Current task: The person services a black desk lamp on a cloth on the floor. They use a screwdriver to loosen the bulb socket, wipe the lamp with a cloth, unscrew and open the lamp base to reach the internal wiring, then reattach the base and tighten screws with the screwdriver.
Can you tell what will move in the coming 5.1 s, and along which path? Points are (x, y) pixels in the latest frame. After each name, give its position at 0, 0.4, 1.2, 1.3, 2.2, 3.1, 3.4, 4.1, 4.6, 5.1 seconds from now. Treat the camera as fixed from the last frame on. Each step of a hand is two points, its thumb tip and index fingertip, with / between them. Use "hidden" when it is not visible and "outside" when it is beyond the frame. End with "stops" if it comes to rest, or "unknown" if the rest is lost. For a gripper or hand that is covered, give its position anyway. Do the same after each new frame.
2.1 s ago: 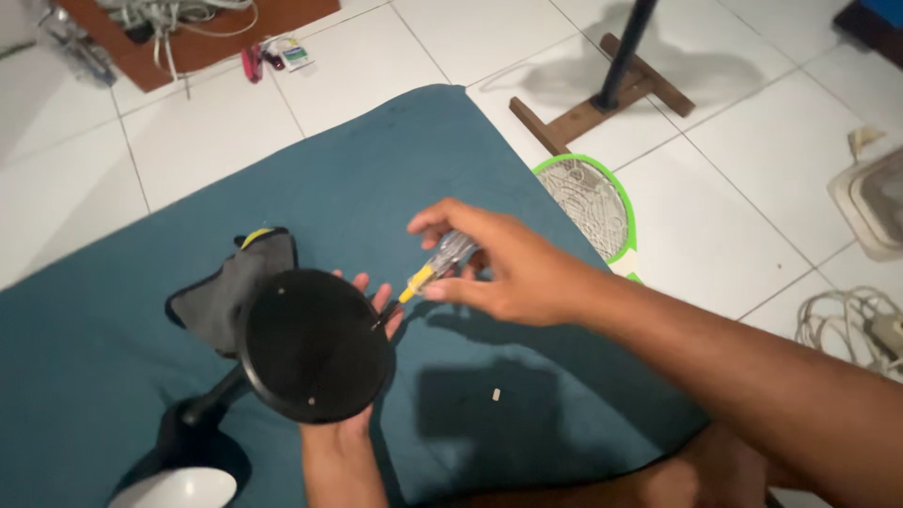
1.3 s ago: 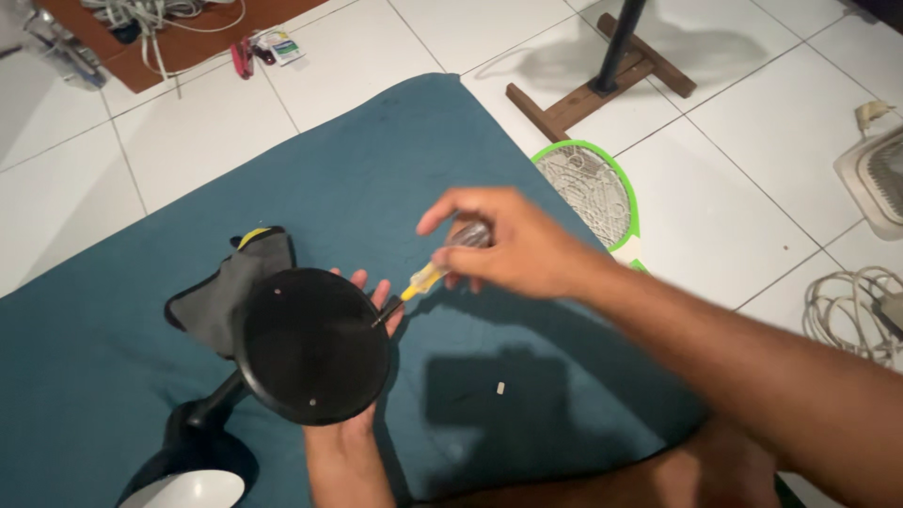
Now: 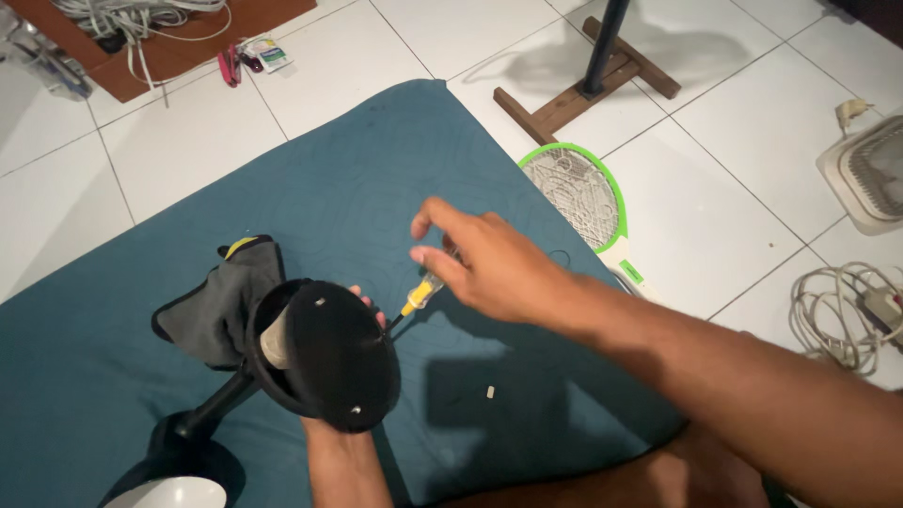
black desk lamp: (231, 391) (235, 393) (237, 388) (235, 392) (247, 386) (258, 380) (234, 396) (171, 479) (243, 417) (257, 368)
round black base cover: (339, 356) (340, 359) (366, 377) (365, 378) (384, 375) (456, 261) (457, 293) (462, 390) stops
yellow and clear screwdriver: (423, 291) (481, 279) (478, 320) stops
grey and yellow cloth: (219, 306) (219, 306) (219, 306) (219, 306) (219, 306) (219, 306) (219, 306) (219, 306) (288, 251) (375, 353)
left hand: (294, 323)/(322, 291) (306, 309)/(331, 283) (310, 311)/(334, 283) (306, 308)/(333, 282) (326, 309)/(347, 278) (319, 310)/(349, 275) (315, 313)/(336, 280) (241, 374)/(260, 315) (299, 296)/(331, 265) (318, 294)/(335, 249)
right hand: (420, 257)/(424, 232) (499, 252)/(499, 243) (598, 462)/(617, 456) (590, 463)/(611, 459) (440, 323)/(433, 276) (478, 262)/(479, 269) (479, 283)/(475, 265) (308, 273)/(303, 246) (402, 178)/(401, 168) (424, 339)/(410, 316)

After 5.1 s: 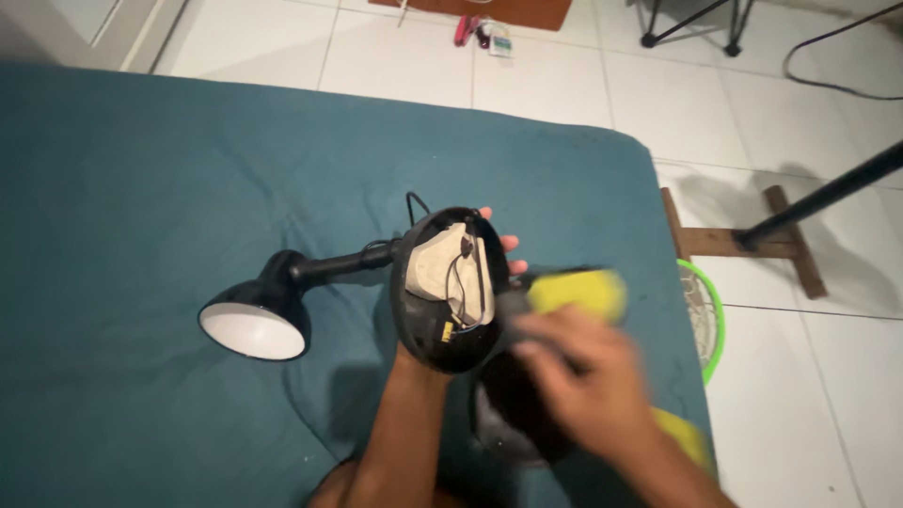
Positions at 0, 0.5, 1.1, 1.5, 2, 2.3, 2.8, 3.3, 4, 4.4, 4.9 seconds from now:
black desk lamp: (353, 262) (368, 261) (347, 272) (354, 270) (342, 273) (347, 281) (351, 286) (354, 284) (357, 289) (362, 290) (338, 284)
grey and yellow cloth: (578, 317) (558, 387) (483, 391) (508, 408) (520, 383) (538, 406) (557, 402) (531, 342) (507, 311) (486, 329) (506, 357)
left hand: (444, 241)/(481, 217) (456, 252)/(490, 235) (442, 236)/(468, 228) (467, 237)/(490, 255) (438, 265)/(470, 250) (445, 264)/(468, 257) (452, 274)/(476, 268) (485, 296)/(503, 280) (453, 264)/(482, 251) (464, 263)/(500, 252) (455, 242)/(484, 240)
right hand: (524, 341)/(525, 314) (485, 398)/(468, 372) (449, 433)/(422, 385) (527, 388)/(488, 356) (500, 349)/(474, 305) (497, 352)/(476, 337) (529, 366)/(510, 362) (484, 313)/(469, 274) (469, 330)/(464, 297) (452, 352)/(442, 329) (461, 363)/(466, 341)

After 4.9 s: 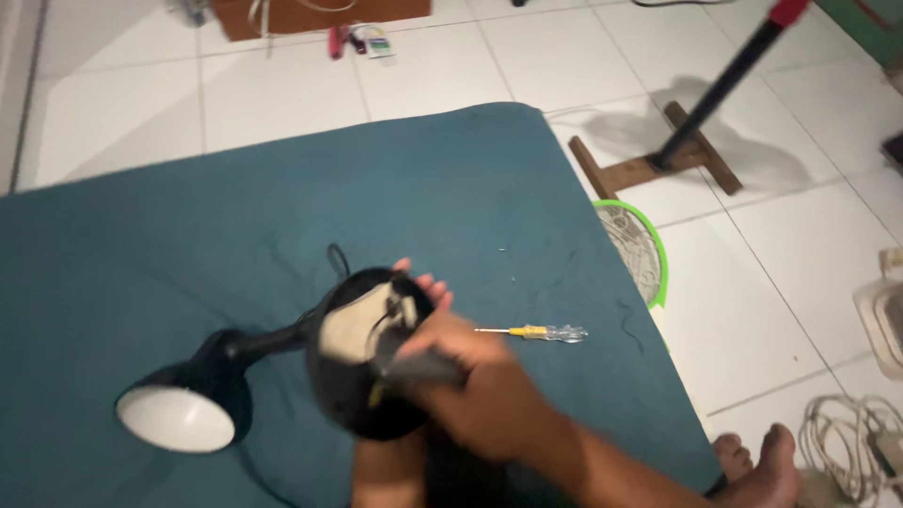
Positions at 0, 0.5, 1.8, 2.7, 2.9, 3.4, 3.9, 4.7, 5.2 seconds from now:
black desk lamp: (285, 339) (260, 344) (251, 349) (249, 352) (267, 330) (243, 339) (282, 316) (271, 328) (267, 335)
grey and yellow cloth: (430, 374) (425, 303) (453, 340) (462, 406) (495, 392) (524, 370) (491, 414) (439, 409) (432, 391)
left hand: (389, 257)/(415, 247) (363, 289)/(389, 269) (342, 303)/(366, 285) (345, 296)/(361, 275) (355, 306)/(377, 285) (327, 309)/(365, 274) (376, 292)/(401, 272) (382, 263)/(414, 261) (348, 286)/(376, 256)
right hand: (415, 380)/(413, 357) (406, 363)/(400, 322) (410, 336)/(385, 317) (432, 390)/(414, 387) (478, 389)/(458, 386) (512, 360)/(519, 340) (394, 500)/(386, 460) (332, 494)/(317, 425) (344, 466)/(323, 398)

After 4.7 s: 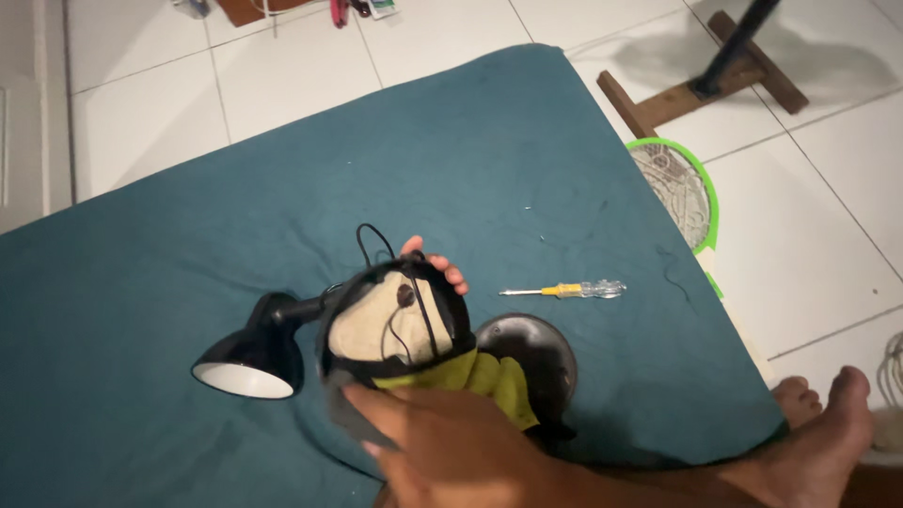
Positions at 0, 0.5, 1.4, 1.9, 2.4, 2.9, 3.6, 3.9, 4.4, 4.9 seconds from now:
black desk lamp: (310, 309) (308, 315) (299, 319) (305, 319) (313, 317) (323, 313) (323, 311) (318, 293) (316, 275) (320, 265)
round black base cover: (532, 360) (532, 360) (512, 367) (512, 246) (415, 317) (461, 287) (419, 310) (408, 247) (403, 210) (407, 215)
grey and yellow cloth: (459, 384) (450, 367) (536, 414) stops
left hand: (408, 235)/(439, 230) (377, 261)/(401, 228) (385, 240)/(422, 216) (353, 255)/(422, 229) (369, 263)/(432, 227) (381, 246)/(441, 216) (390, 258)/(438, 220) (383, 238)/(397, 204) (336, 221)/(401, 170) (364, 263)/(418, 207)
right hand: (383, 458)/(362, 396) (391, 431)/(364, 371) (535, 344)/(543, 302) (555, 284)/(567, 272) (427, 412)/(427, 291) (488, 357)/(485, 257) (416, 391)/(412, 271) (394, 295)/(400, 202) (384, 230)/(409, 166) (414, 296)/(408, 161)

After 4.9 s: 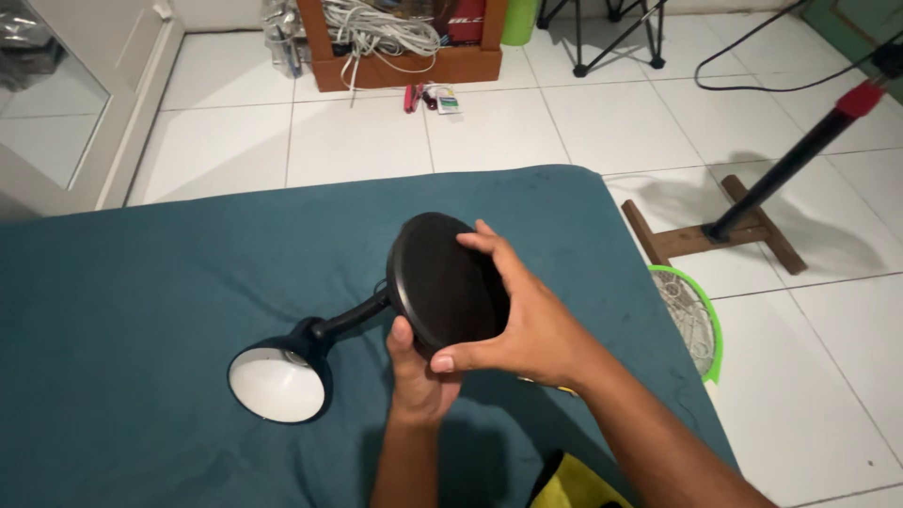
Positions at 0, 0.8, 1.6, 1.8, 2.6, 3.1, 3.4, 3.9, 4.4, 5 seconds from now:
black desk lamp: (356, 313) (371, 312) (353, 320) (352, 319) (336, 318) (328, 318) (318, 287) (314, 287) (316, 279) (336, 274)
round black base cover: (447, 286) (468, 290) (438, 299) (438, 300) (421, 295) (406, 296) (397, 284) (390, 280) (394, 258) (417, 268)
yellow and clear screwdriver: (562, 388) (562, 388) (562, 388) (562, 388) (562, 388) (562, 388) (572, 386) (589, 310) (536, 300) (546, 309)
left hand: (393, 321)/(450, 281) (415, 326)/(470, 291) (369, 337)/(431, 293) (372, 352)/(434, 286) (382, 351)/(408, 281) (462, 321)/(417, 318) (433, 306)/(406, 309) (430, 300)/(397, 290) (433, 288)/(399, 282) (451, 296)/(428, 293)
right hand: (444, 364)/(463, 240) (450, 350)/(478, 263) (425, 369)/(454, 273) (442, 368)/(461, 281) (482, 332)/(477, 278) (473, 306)/(470, 291) (561, 392)/(569, 373) (562, 347)/(556, 320) (553, 306)/(547, 293) (557, 286)/(587, 304)

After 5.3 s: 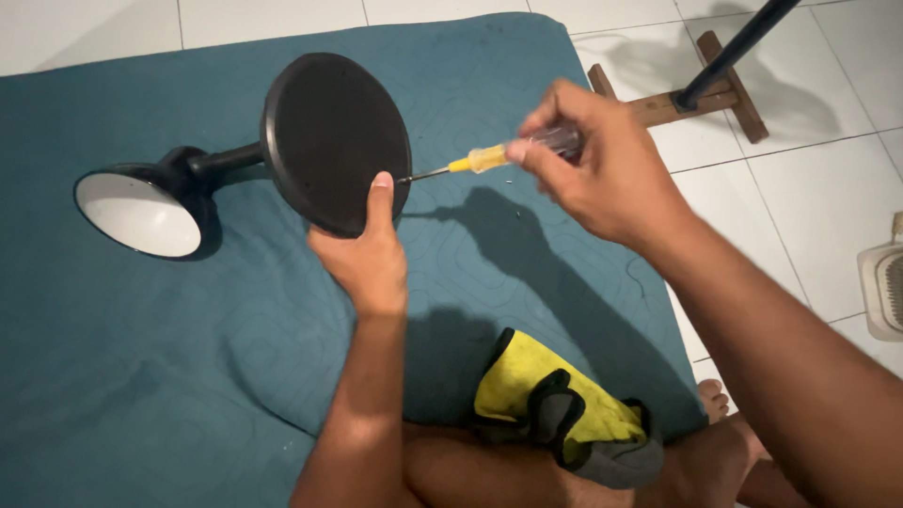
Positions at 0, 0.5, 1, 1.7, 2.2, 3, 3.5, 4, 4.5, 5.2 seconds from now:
black desk lamp: (237, 158) (248, 157) (247, 159) (267, 158) (294, 168) (287, 166) (277, 153) stops
round black base cover: (337, 144) (349, 148) (349, 155) (371, 153) (403, 169) (399, 174) (384, 162) stops
yellow and clear screwdriver: (488, 158) (487, 169) (481, 174) (491, 174) (597, 231) (578, 208) (490, 177) (479, 172) (473, 188) (473, 178)
left hand: (381, 177)/(357, 172) (391, 181)/(368, 178) (388, 184)/(364, 181) (389, 181)/(351, 163) (408, 184)/(378, 167) (400, 201)/(366, 147) (380, 208)/(343, 146) (381, 208)/(345, 148) (383, 199)/(347, 146) (371, 193)/(343, 153)
right hand: (506, 152)/(527, 147) (515, 158)/(534, 166) (504, 167)/(535, 181) (515, 169)/(532, 184) (629, 233)/(629, 233) (617, 215)/(616, 214) (534, 184)/(537, 183) (522, 174)/(524, 177) (517, 196)/(522, 194) (517, 177)/(518, 180)

